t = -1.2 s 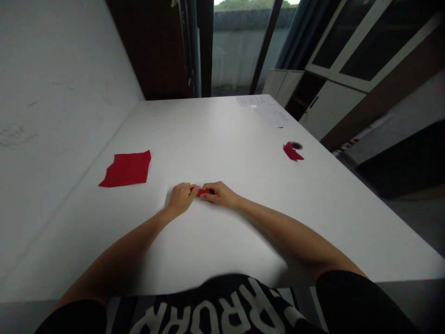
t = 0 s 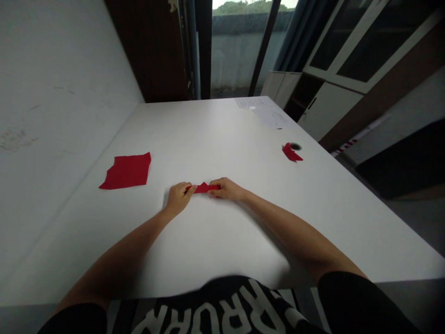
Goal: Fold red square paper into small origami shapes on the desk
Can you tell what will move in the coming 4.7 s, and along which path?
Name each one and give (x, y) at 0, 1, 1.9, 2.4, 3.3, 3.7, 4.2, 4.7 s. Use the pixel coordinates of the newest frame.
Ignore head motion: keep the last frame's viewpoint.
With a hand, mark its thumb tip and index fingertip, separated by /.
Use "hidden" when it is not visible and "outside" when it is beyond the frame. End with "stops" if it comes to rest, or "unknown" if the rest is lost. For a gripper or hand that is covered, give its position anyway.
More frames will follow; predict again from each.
folded red origami paper: (204, 188) (201, 186) (201, 184) (200, 181) stops
left hand: (196, 186)/(191, 196) (197, 186)/(194, 196) (190, 179)/(187, 192) (184, 177)/(184, 189) (185, 177)/(182, 188) (185, 179)/(186, 185) (189, 181)/(191, 183) (187, 180)/(187, 178)
right hand: (208, 194)/(212, 196) (205, 187)/(211, 194) (211, 176)/(216, 188) (213, 175)/(219, 186) (213, 178)/(218, 187) (214, 182)/(216, 188) (212, 184)/(211, 186) (213, 182)/(212, 185)

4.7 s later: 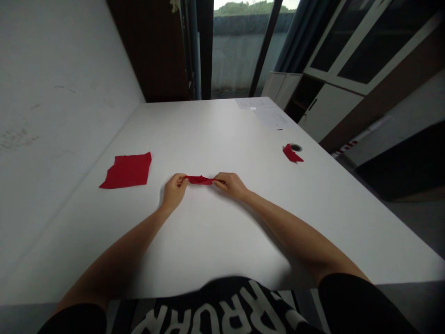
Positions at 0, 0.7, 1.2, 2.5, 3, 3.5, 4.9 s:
folded red origami paper: (200, 180) (200, 187) (271, 144) (295, 155) stops
red square origami paper: (129, 171) (129, 171) (129, 171) (181, 166) (202, 171) (203, 170) (204, 179)
left hand: (187, 180)/(188, 178) (194, 185)/(197, 184) (190, 182)/(192, 179) (190, 186)/(186, 173) (193, 192)/(194, 174) (189, 184)/(196, 182) (197, 189)/(200, 180)
right hand: (214, 182)/(213, 185) (211, 189)/(210, 191) (275, 152)/(274, 156) (225, 175)/(223, 174) (225, 180)/(217, 170) (220, 179)/(215, 174) (220, 191)/(212, 179)

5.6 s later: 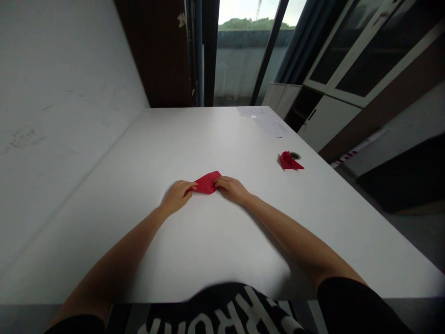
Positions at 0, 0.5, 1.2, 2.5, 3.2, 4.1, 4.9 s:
red square origami paper: (206, 184) (203, 188) (205, 189) (199, 187) (200, 191) (205, 188) (203, 195)
left hand: (192, 192)/(199, 185) (197, 191)/(198, 182) (198, 191)/(202, 187) (196, 188)/(200, 181) (199, 194)/(202, 182) stops
right hand: (219, 188)/(213, 189) (214, 193)/(210, 193) (216, 182)/(216, 182) (212, 194)/(205, 182) (212, 189)/(209, 187) (208, 191)/(209, 190) (212, 195)/(210, 192)

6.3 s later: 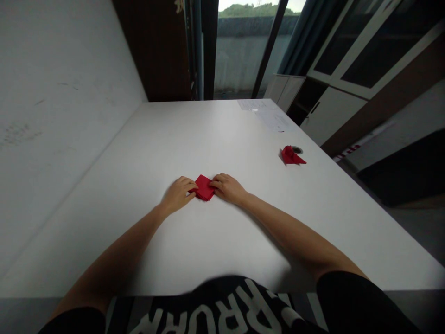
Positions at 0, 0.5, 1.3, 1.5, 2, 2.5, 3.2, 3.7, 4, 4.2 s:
red square origami paper: (204, 188) (203, 187) (203, 187) (204, 191) (204, 192) (202, 196) (202, 199) (205, 184) (204, 179) (203, 177)
left hand: (195, 193)/(200, 190) (197, 188)/(197, 191) (198, 191)/(198, 190) (198, 192)/(197, 192) (195, 189)/(200, 181) (198, 192)/(200, 190) (197, 189)/(199, 189) (193, 180)/(193, 179) (193, 179)/(190, 178) (193, 179)/(189, 179)
right hand: (214, 190)/(209, 186) (211, 190)/(208, 186) (212, 188)/(208, 188) (212, 186)/(210, 187) (211, 187)/(213, 185) (208, 191)/(211, 188) (210, 187)/(208, 188) (213, 177)/(212, 171) (211, 187)/(206, 175) (207, 194)/(206, 172)

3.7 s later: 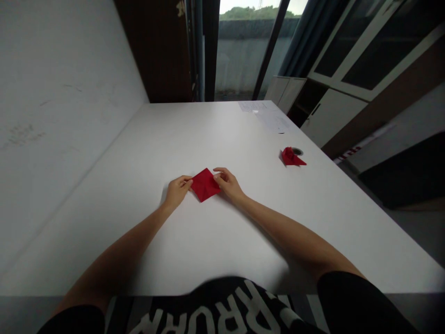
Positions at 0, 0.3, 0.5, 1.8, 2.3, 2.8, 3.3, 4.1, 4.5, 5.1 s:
red square origami paper: (205, 185) (204, 180) (204, 178) (205, 184) (204, 184) (205, 185) (203, 188) (204, 173) (202, 174) (206, 182)
left hand: (194, 181)/(194, 180) (193, 179)/(191, 178) (194, 180)/(190, 180) (198, 191)/(198, 192) (199, 191)/(201, 183) (200, 190)/(203, 184) (199, 188)/(201, 182) (201, 171)/(202, 164) (195, 174)/(192, 155) (197, 182)/(207, 170)
right hand: (214, 177)/(213, 172) (211, 187)/(207, 175) (207, 194)/(207, 173) (212, 190)/(210, 190) (211, 183)/(213, 182) (209, 191)/(205, 184) (206, 188)/(203, 185) (215, 173)/(210, 169) (214, 175)/(207, 171) (214, 178)/(209, 175)

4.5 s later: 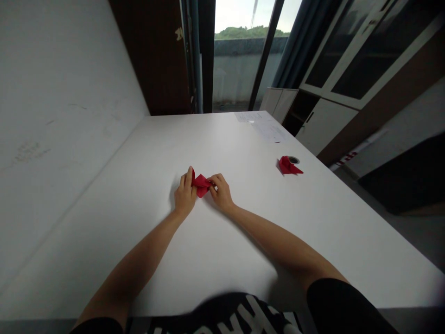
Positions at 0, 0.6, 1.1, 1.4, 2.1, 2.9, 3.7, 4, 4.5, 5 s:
red square origami paper: (201, 185) (205, 192) (205, 195) (205, 197) (204, 200) (205, 201) (204, 202) (205, 201) (207, 197) (206, 194)
left hand: (194, 185)/(191, 167) (196, 193)/(205, 181) (198, 198)/(203, 193) (198, 199)/(202, 198) (197, 196)/(199, 195) (202, 199)/(201, 195) (199, 199)/(198, 198) (200, 199)/(200, 199) (201, 197)/(201, 197) (200, 193)/(200, 184)
right hand: (212, 186)/(206, 182) (213, 188)/(207, 185) (211, 198)/(207, 197) (210, 198)/(208, 198) (208, 195)/(209, 197) (208, 195)/(210, 194) (208, 196)/(209, 194) (208, 198)/(205, 194) (209, 194)/(206, 194) (209, 192)/(208, 186)

